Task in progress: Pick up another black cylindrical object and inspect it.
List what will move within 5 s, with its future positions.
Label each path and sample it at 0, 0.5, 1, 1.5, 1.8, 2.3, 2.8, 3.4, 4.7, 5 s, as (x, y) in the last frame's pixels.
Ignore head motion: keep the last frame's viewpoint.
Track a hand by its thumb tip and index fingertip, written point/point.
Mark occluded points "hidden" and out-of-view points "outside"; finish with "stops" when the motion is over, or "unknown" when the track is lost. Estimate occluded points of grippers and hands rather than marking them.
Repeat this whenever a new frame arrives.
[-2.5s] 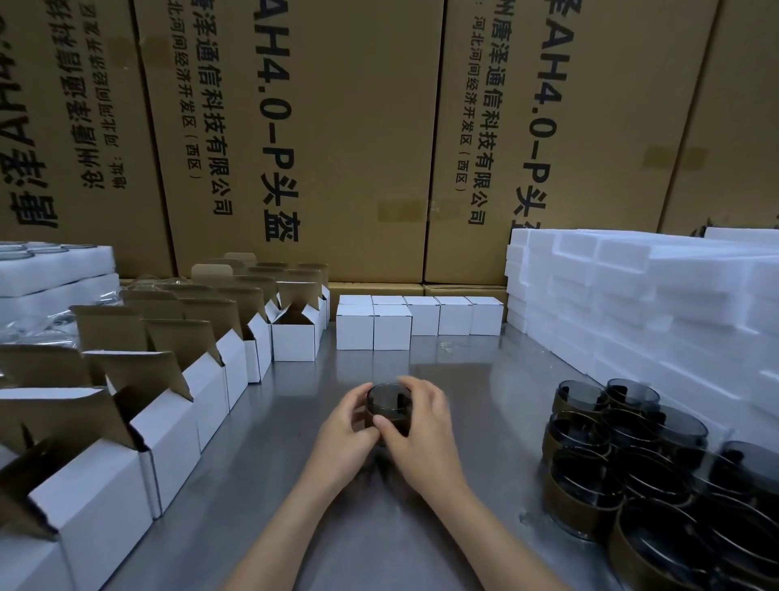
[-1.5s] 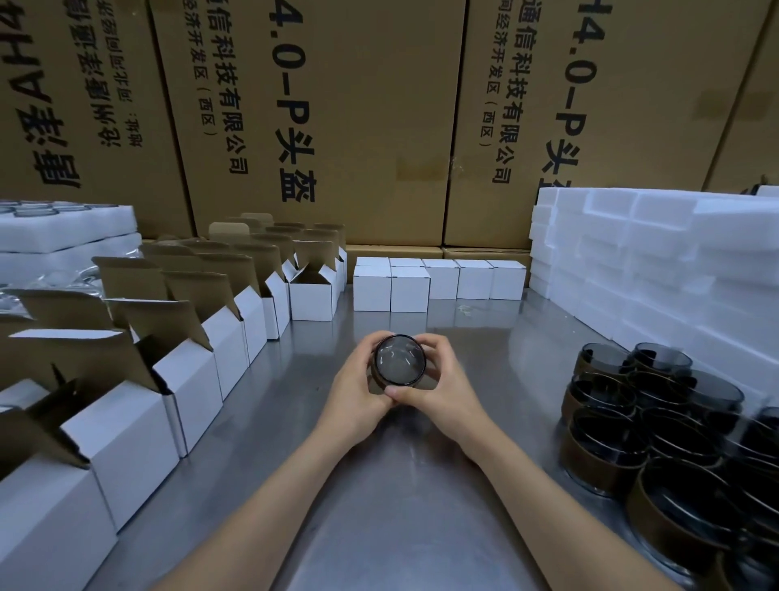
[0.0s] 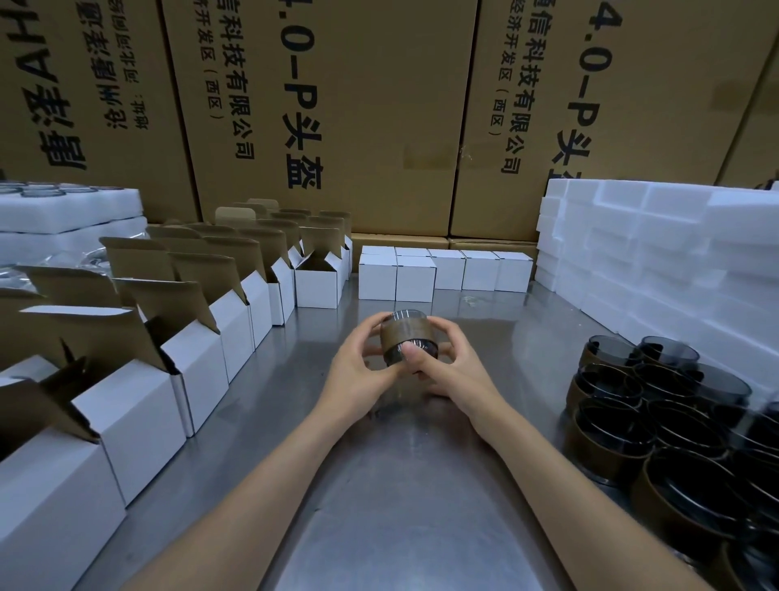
black glass cup with brown band: (408, 338) (411, 342) (409, 343) (414, 347) (415, 343) (423, 347) (423, 348) (423, 349) (408, 372) (408, 367)
left hand: (416, 357)/(396, 313) (414, 340)/(406, 322) (407, 344)/(399, 319) (412, 373)/(411, 315) (418, 371)/(401, 323) (425, 373)/(408, 325) (418, 374)/(412, 325) (422, 373)/(406, 318) (362, 335)/(336, 314) (364, 310)/(357, 288)
right hand: (398, 343)/(420, 314) (421, 331)/(413, 331) (415, 335)/(413, 337) (413, 384)/(421, 326) (414, 367)/(419, 316) (428, 349)/(412, 336) (434, 329)/(408, 338) (411, 349)/(408, 338) stops

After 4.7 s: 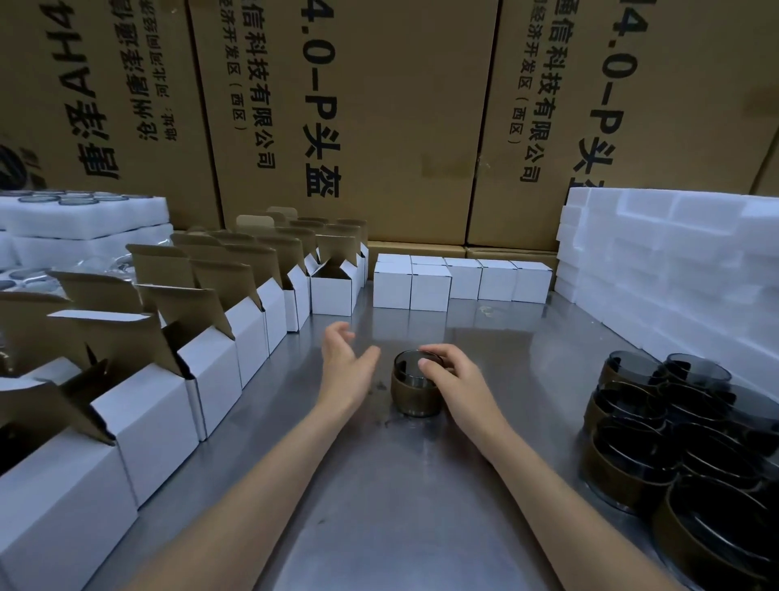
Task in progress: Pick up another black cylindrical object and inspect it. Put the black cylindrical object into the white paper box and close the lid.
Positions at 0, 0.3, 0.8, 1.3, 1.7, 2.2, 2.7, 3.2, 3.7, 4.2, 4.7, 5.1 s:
black glass cup with brown band: (417, 384) (418, 379) (413, 373) (410, 391) (413, 406) (413, 406) (413, 406) (413, 406) (413, 406) (406, 395) (409, 334) (405, 346)
small white paper box: (333, 289) (333, 289) (335, 269) (362, 291) (407, 333) (411, 339) (411, 351) (411, 353) (410, 354) (402, 342) (413, 373) (413, 374)
left hand: (374, 344)/(349, 322) (377, 318)/(371, 296) (367, 304)/(355, 288) (398, 310)/(405, 310) (415, 331)/(412, 320) (410, 329)/(383, 308) (373, 331)/(389, 315) (377, 330)/(389, 309) (382, 334)/(391, 310) (378, 319)/(393, 308) (382, 316)/(397, 307) (382, 313)/(397, 305)
right hand: (420, 359)/(416, 349) (419, 359)/(415, 351) (416, 364)/(412, 356) (427, 361)/(414, 362) (444, 342)/(441, 333) (420, 337)/(433, 331) (447, 333)/(430, 345) (447, 344)/(439, 359) (398, 315)/(413, 318) (393, 376)/(410, 379) (405, 333)/(401, 325) (406, 337)/(396, 335)

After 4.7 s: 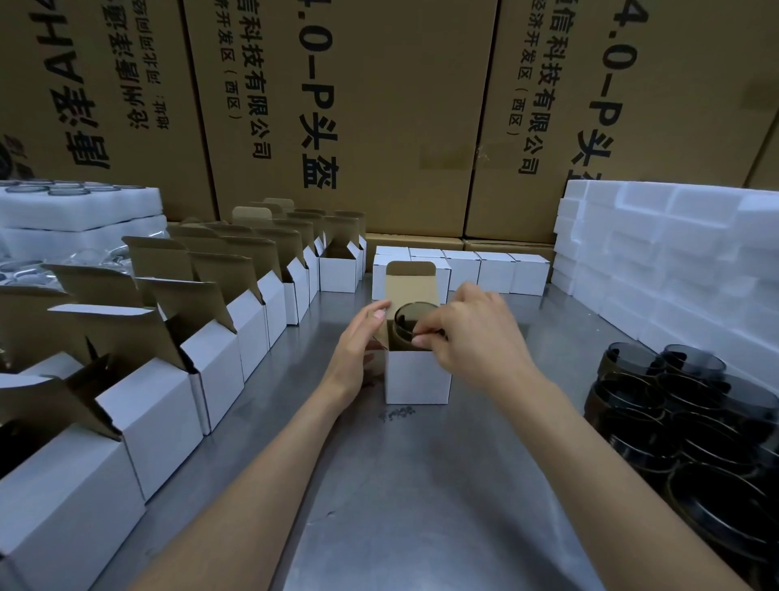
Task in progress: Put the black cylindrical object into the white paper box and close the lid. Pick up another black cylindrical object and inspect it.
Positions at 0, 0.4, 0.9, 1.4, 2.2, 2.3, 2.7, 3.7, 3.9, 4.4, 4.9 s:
black glass cup with brown band: (413, 327) (408, 339) (413, 342) hidden hidden hidden hidden hidden hidden hidden hidden
small white paper box: (416, 366) (415, 367) (418, 363) (419, 367) (417, 364) (417, 364) (417, 349) (466, 281) stops
left hand: (386, 309)/(400, 300) (386, 306)/(400, 298) (380, 310)/(377, 291) (385, 326)/(409, 332) (415, 335)/(419, 317) (418, 335)/(420, 312) (378, 300)/(406, 298) (389, 261)/(372, 260) (391, 262)/(372, 260) (401, 276)/(385, 272) (415, 340)/(428, 345)
right hand: (409, 326)/(404, 318) (410, 330)/(399, 328) (457, 319)/(460, 307) (449, 335)/(430, 328) (428, 338)/(430, 319) (428, 338)/(420, 322) (387, 358)/(425, 332) (461, 280)/(480, 265) (461, 282)/(481, 261) (463, 299)/(483, 297) (466, 355)/(470, 350)

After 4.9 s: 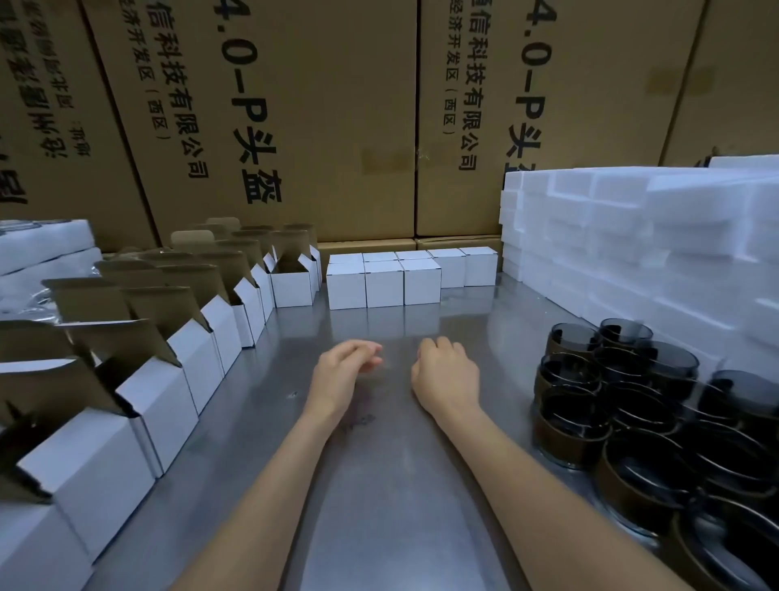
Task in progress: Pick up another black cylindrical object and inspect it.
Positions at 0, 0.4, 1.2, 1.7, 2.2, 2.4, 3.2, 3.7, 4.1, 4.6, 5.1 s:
black glass cup with brown band: (572, 341) (572, 341) (382, 365) (382, 376) (383, 373) (383, 374) (379, 366) stops
left hand: (370, 347)/(383, 351) (364, 383)/(381, 385) (375, 386)/(370, 359) (391, 411)/(373, 360) (378, 407)/(379, 351) (367, 408)/(378, 347) (375, 352)/(372, 402) (383, 385)/(367, 338) (383, 393)/(360, 327) (380, 400)/(369, 339) (380, 396)/(365, 339)
right hand: (422, 355)/(427, 348) (494, 325)/(497, 316) (382, 360)/(377, 348) (380, 392)/(396, 345) (368, 407)/(392, 348) (366, 407)/(384, 351) (393, 355)/(387, 372) (392, 390)/(395, 344) (391, 394)/(396, 341) (383, 403)/(397, 346) (376, 397)/(384, 336)

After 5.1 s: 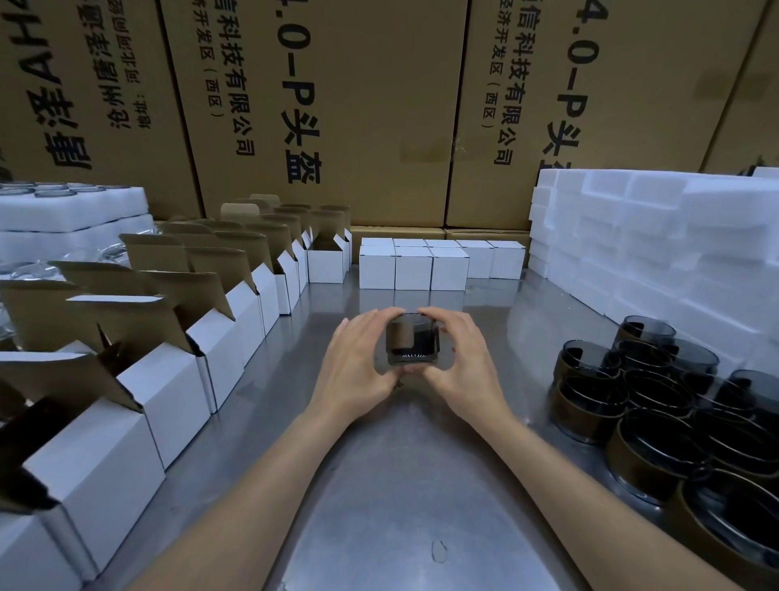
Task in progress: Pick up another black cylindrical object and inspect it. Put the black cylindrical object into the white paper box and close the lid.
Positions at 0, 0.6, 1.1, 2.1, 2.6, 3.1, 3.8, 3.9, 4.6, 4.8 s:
black glass cup with brown band: (411, 339) (410, 341) (407, 342) (410, 360) (413, 377) stops
small white paper box: (326, 260) (326, 260) (326, 260) (326, 260) (326, 260) (326, 260) (327, 241) (328, 240) (403, 280) (412, 292)
left hand: (410, 364)/(399, 311) (404, 368)/(394, 321) (412, 370)/(390, 317) (399, 383)/(401, 350) (355, 323)/(368, 318) (350, 286)/(339, 262) (349, 279)/(345, 267) (350, 280)/(346, 269) (441, 303)/(426, 312) (426, 284)/(418, 286)
right hand: (406, 364)/(418, 309) (397, 368)/(425, 309) (404, 369)/(419, 318) (396, 387)/(419, 345) (443, 317)/(433, 333) (442, 311)/(426, 336) (439, 317)/(424, 347) (437, 315)/(424, 350) (441, 316)/(435, 329) (437, 311)/(444, 310)

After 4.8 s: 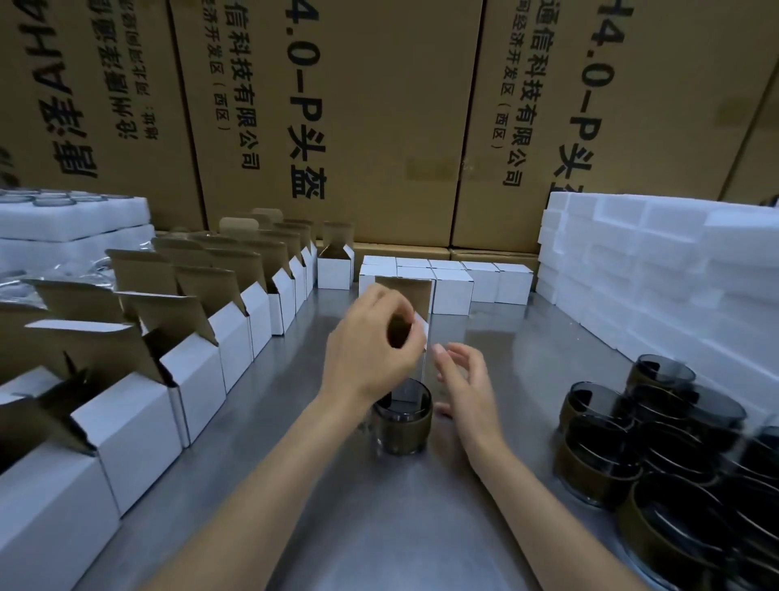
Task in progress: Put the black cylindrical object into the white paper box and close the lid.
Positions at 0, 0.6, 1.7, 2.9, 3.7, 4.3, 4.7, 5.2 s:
black glass cup with brown band: (402, 418) (402, 418) (402, 418) (402, 418) (397, 324) (392, 360) (402, 362) hidden
small white paper box: (405, 327) (407, 349) (405, 364) (400, 361) (399, 385) stops
left hand: (422, 317)/(414, 319) (410, 331)/(392, 314) (377, 341)/(394, 324) (386, 331)/(392, 309) (371, 330)/(393, 334) (380, 329)/(397, 324) (362, 329)/(388, 322) (387, 348)/(392, 340)
right hand: (434, 345)/(443, 341) (420, 351)/(432, 334) (456, 355)/(440, 376) (402, 335)/(413, 345) (401, 316)/(399, 318) (400, 347)/(387, 344) (459, 335)/(451, 312) (423, 358)/(416, 338)

